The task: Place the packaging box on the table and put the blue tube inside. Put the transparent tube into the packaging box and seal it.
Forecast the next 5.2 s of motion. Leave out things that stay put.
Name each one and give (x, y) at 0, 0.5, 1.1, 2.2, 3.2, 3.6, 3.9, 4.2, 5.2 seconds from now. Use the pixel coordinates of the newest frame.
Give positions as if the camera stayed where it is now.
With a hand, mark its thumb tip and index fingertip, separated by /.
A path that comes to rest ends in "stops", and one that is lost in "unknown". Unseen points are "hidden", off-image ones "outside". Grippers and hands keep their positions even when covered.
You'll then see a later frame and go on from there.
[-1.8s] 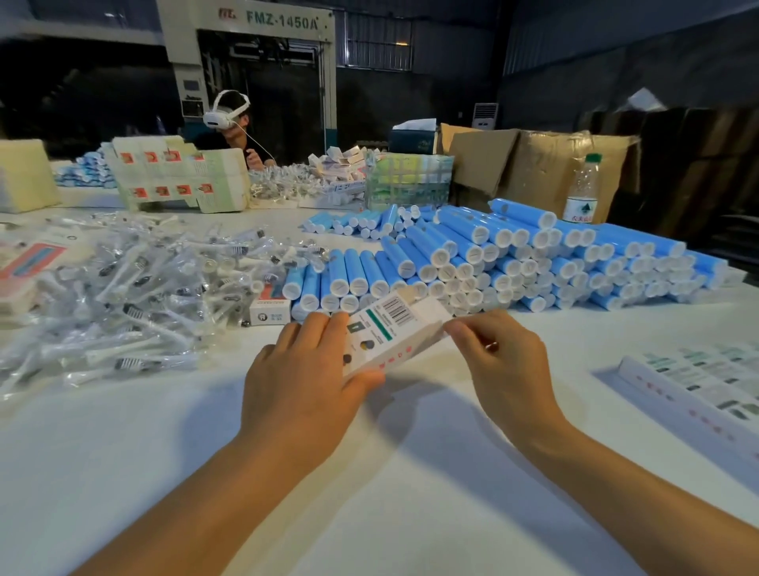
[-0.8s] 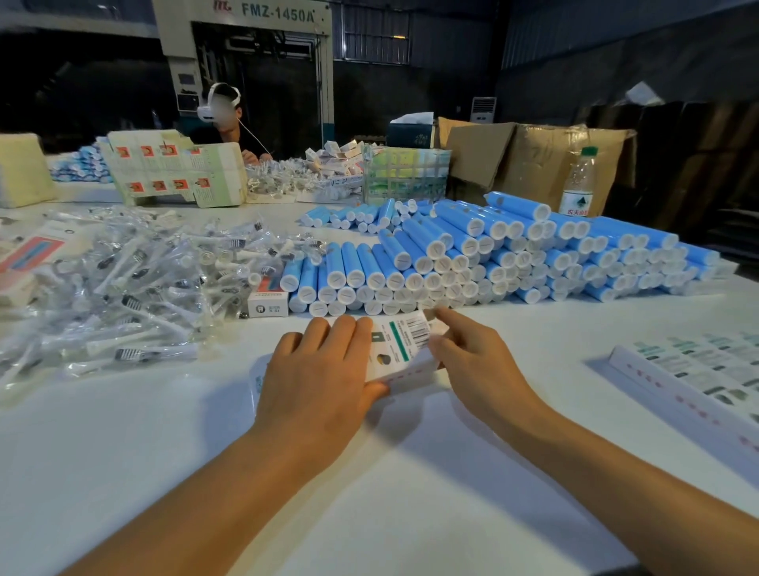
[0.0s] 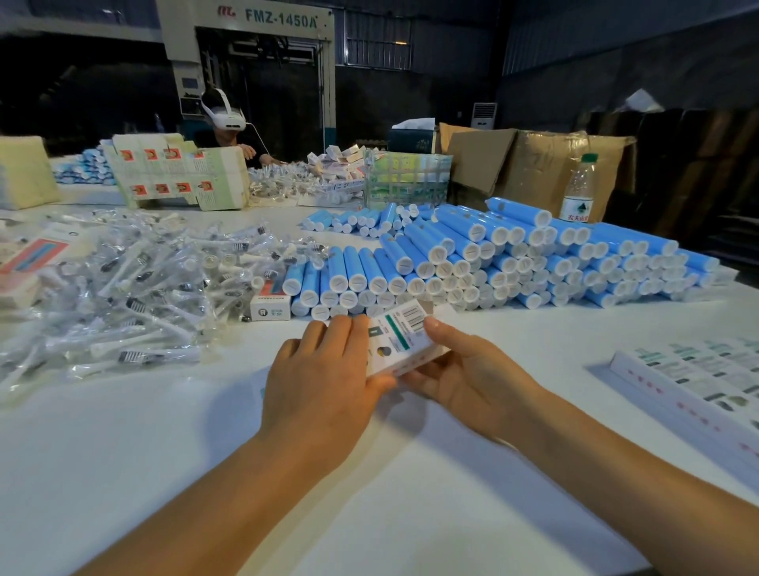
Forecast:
white toothbrush packaging box: (359, 353) (355, 366) (356, 355) (353, 353) (360, 375) (587, 415) (725, 426) (666, 391) hidden
left hand: (395, 370)/(358, 315) (385, 404)/(359, 341) (377, 385)/(349, 323) (381, 382)/(346, 325) (382, 406)/(366, 356) (399, 396)/(386, 367) (408, 392)/(396, 364) (397, 392)/(400, 374) (99, 310)/(82, 315)
right hand: (420, 325)/(397, 333) (419, 341)/(407, 339) (438, 329)/(407, 323) (433, 323)/(437, 326) (396, 375)/(383, 310) (595, 448)/(587, 411) (749, 473)/outside (620, 396)/(601, 371) (384, 367)/(369, 369)

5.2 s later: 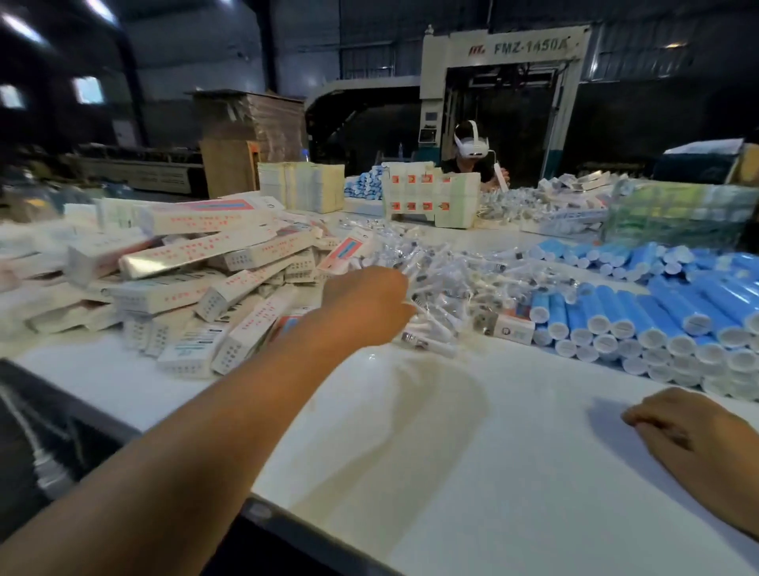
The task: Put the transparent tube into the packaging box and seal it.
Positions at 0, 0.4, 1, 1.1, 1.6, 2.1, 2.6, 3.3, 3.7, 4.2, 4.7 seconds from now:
white toothbrush packaging box: (288, 329) (236, 336) (563, 377) (586, 387) (591, 400) (587, 419) (585, 421) (596, 418) (618, 418) (624, 406) (606, 401)
blue tube: hidden hidden hidden hidden hidden hidden (582, 307) (744, 306) outside outside (686, 419)
left hand: (416, 300)/(399, 300) (295, 347)/(294, 341) (527, 336)/(575, 336) (549, 344)/(598, 355) (649, 450)/(601, 347) (660, 441)/(637, 381) (653, 448)/(635, 390) (675, 468)/(644, 408) (691, 456)/(661, 370) (697, 446)/(646, 346) (687, 432)/(645, 341)
right hand: (639, 432)/(622, 427) (630, 432)/(614, 424) (707, 381)/(677, 371) (720, 379)/(697, 374) (688, 400)/(701, 410) (701, 332)/(701, 350) (592, 299)/(593, 304) (723, 297)/(733, 309) outside outside outside/(758, 412)

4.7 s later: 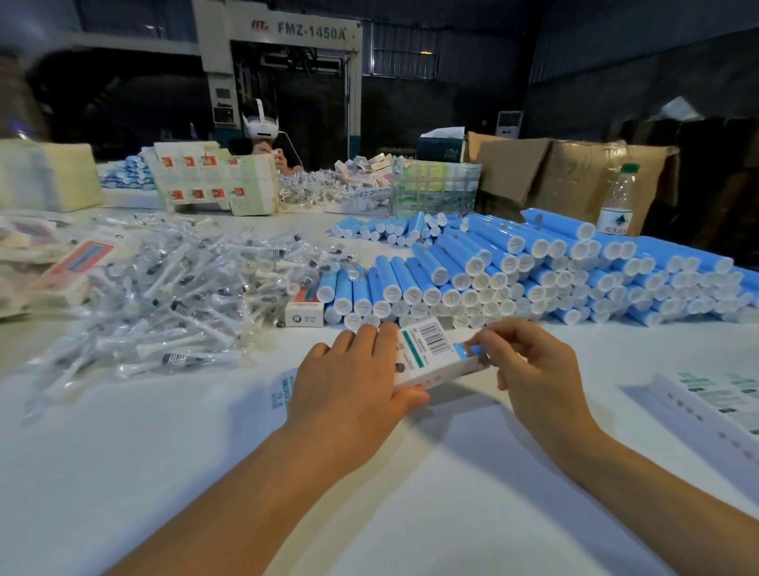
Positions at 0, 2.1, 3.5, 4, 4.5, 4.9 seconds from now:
white toothbrush packaging box: (368, 371) hidden (357, 349) (353, 362) stops

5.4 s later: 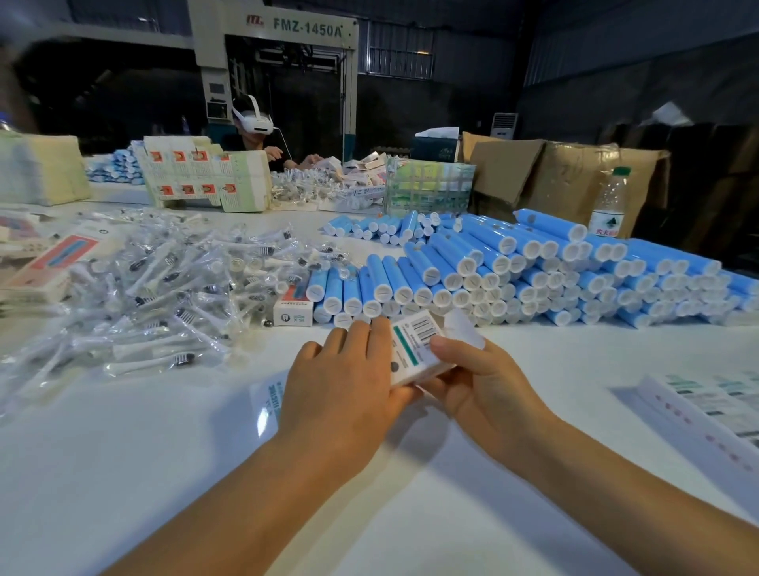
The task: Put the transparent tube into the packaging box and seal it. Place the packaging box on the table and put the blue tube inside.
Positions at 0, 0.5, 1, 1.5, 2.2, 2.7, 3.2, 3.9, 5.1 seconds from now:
white toothbrush packaging box: (356, 366) (351, 385) (359, 371) (365, 380) (357, 371) (350, 374) (343, 384) (682, 462) hidden
left hand: (422, 368)/(388, 296) (425, 383)/(405, 304) (418, 395)/(375, 327) (412, 412)/(374, 337) (437, 374)/(396, 297) (409, 393)/(361, 331) (420, 382)/(389, 307) (454, 416)/(426, 378) (408, 397)/(404, 398)
right hand: (427, 346)/(413, 333) (419, 353)/(430, 305) (451, 336)/(421, 329) (459, 345)/(428, 322) (441, 332)/(445, 335) (445, 333)/(440, 310) (426, 358)/(423, 318) (724, 514)/(720, 475) (431, 369)/(435, 396)

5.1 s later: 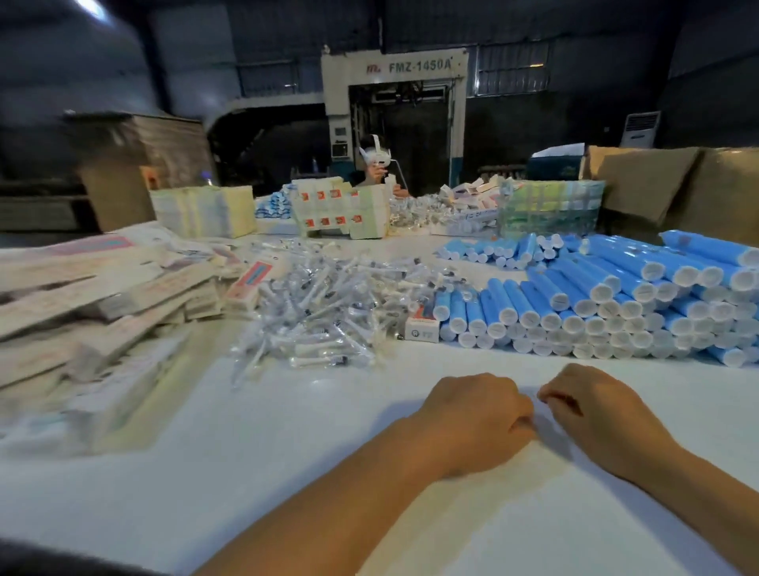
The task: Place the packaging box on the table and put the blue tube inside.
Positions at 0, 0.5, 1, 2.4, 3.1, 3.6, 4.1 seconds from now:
white toothbrush packaging box: (130, 386) hidden hidden (479, 409) (481, 415) (477, 412) (471, 389)
blue tube: hidden hidden hidden hidden (469, 307) (509, 268) (614, 341)

